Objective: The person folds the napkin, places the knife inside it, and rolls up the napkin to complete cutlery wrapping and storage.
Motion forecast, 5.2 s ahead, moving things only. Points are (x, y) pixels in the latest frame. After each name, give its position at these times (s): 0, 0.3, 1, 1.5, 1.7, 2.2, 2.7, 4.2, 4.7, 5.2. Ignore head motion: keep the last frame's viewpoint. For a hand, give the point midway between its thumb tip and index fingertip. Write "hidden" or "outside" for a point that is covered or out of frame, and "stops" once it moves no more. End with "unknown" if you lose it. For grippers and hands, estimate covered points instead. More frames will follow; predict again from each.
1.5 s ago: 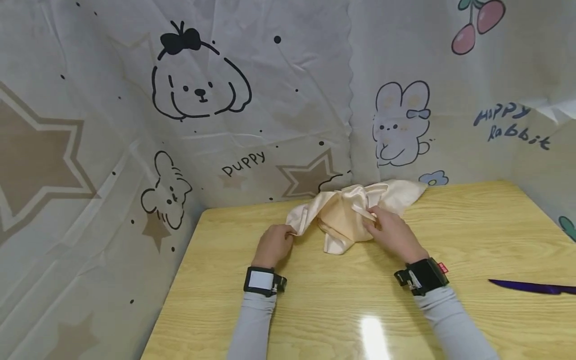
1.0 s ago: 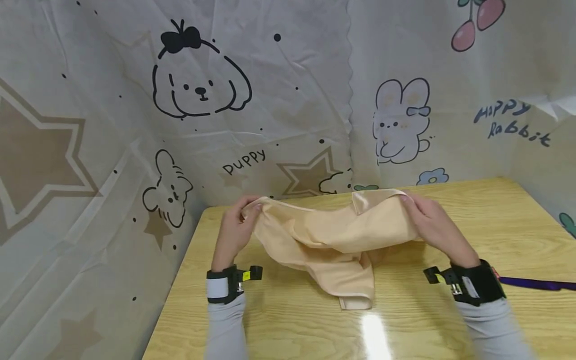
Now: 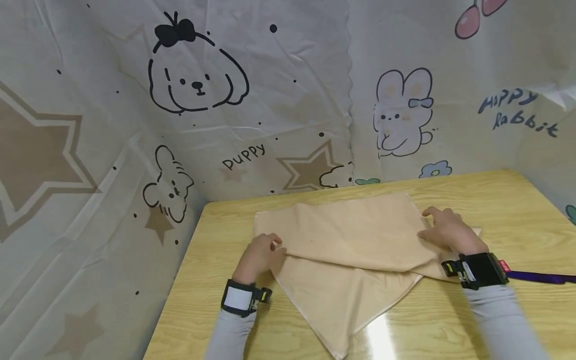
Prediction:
peach satin napkin: (350, 255) (347, 256) (351, 255) (347, 259) (347, 258) (355, 266) (359, 275) (356, 265) stops
left hand: (276, 241) (281, 257) (273, 250) (305, 325) (303, 335) (274, 350) (251, 350) (292, 278) (270, 298) (263, 251)
right hand: (408, 221) (413, 232) (425, 210) (421, 270) (421, 266) (446, 245) (437, 266) (419, 280) (415, 296) (374, 309)

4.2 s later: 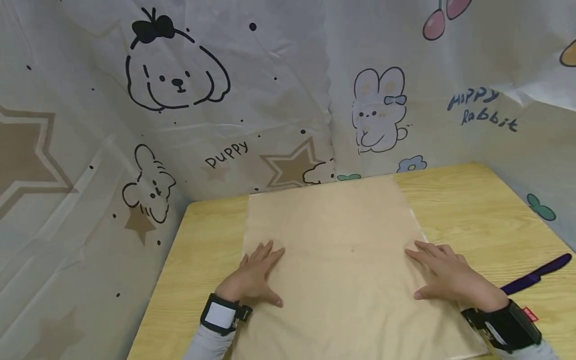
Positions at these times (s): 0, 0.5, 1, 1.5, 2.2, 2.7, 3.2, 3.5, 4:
peach satin napkin: (337, 257) (336, 259) (336, 260) (336, 260) (335, 257) (336, 256) (343, 247) (342, 253) (360, 241)
left hand: (276, 273) (255, 294) (248, 248) (222, 226) stops
right hand: (397, 269) (394, 283) (355, 297) outside outside (247, 337) (293, 246) (329, 216) (361, 184)

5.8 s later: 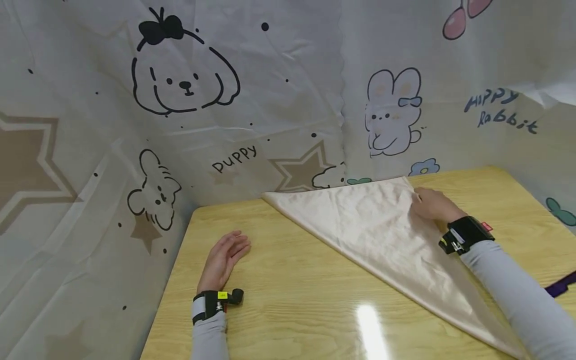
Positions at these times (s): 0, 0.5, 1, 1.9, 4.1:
peach satin napkin: (383, 235) (383, 235) (383, 233) (380, 234) (334, 270)
left hand: (234, 233) (252, 225) (269, 202) (261, 198) (189, 305)
right hand: (402, 195) (450, 257) (481, 329) (482, 322) (538, 268)

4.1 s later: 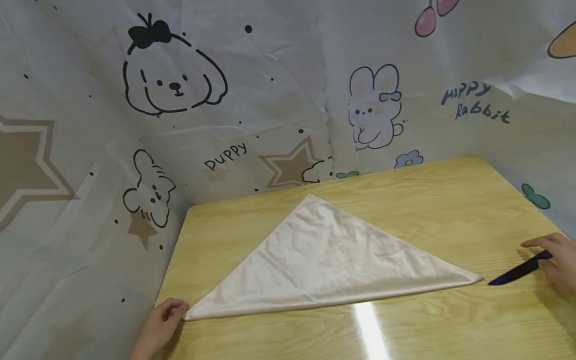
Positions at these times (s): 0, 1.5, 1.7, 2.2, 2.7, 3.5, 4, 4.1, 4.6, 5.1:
peach satin napkin: (322, 259) (316, 258) (316, 258) (316, 258) (316, 258) (316, 258) (316, 258) (316, 258) (317, 258) (326, 246)
purple knife: (534, 263) (381, 259) (350, 274) (317, 293) stops
left hand: (185, 298) (183, 299) (183, 298) (183, 298) (183, 298) (183, 306) (183, 298) (186, 292) (239, 267) (331, 273)
right hand: (514, 250) (379, 259) (349, 272) (316, 289) (320, 286) (448, 269) stops

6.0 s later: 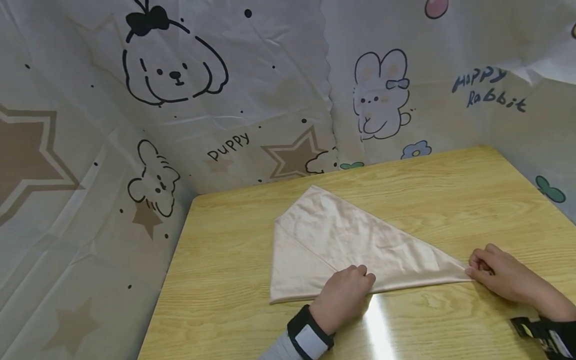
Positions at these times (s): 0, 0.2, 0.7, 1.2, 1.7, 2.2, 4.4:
peach satin napkin: (329, 249) (329, 249) (331, 250) (318, 251) (303, 234) (310, 246) (313, 235)
left hand: (357, 284) (358, 281) (250, 223) (239, 226) stops
right hand: (455, 267) (455, 267) (450, 252) (374, 238) (277, 264) (260, 290) (323, 272)

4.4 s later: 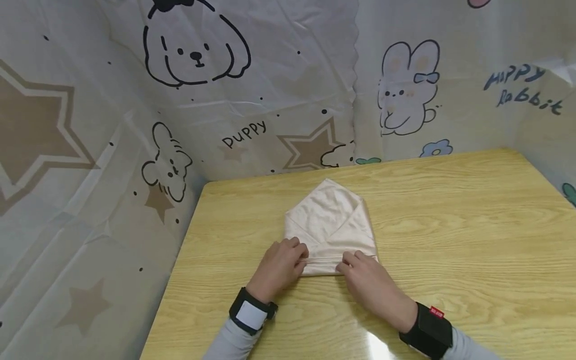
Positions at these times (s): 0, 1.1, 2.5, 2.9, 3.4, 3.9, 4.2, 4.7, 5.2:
right hand: (337, 268) (346, 259) (345, 254) (344, 251) (344, 248) (342, 244) (340, 243) (343, 244) (345, 246)

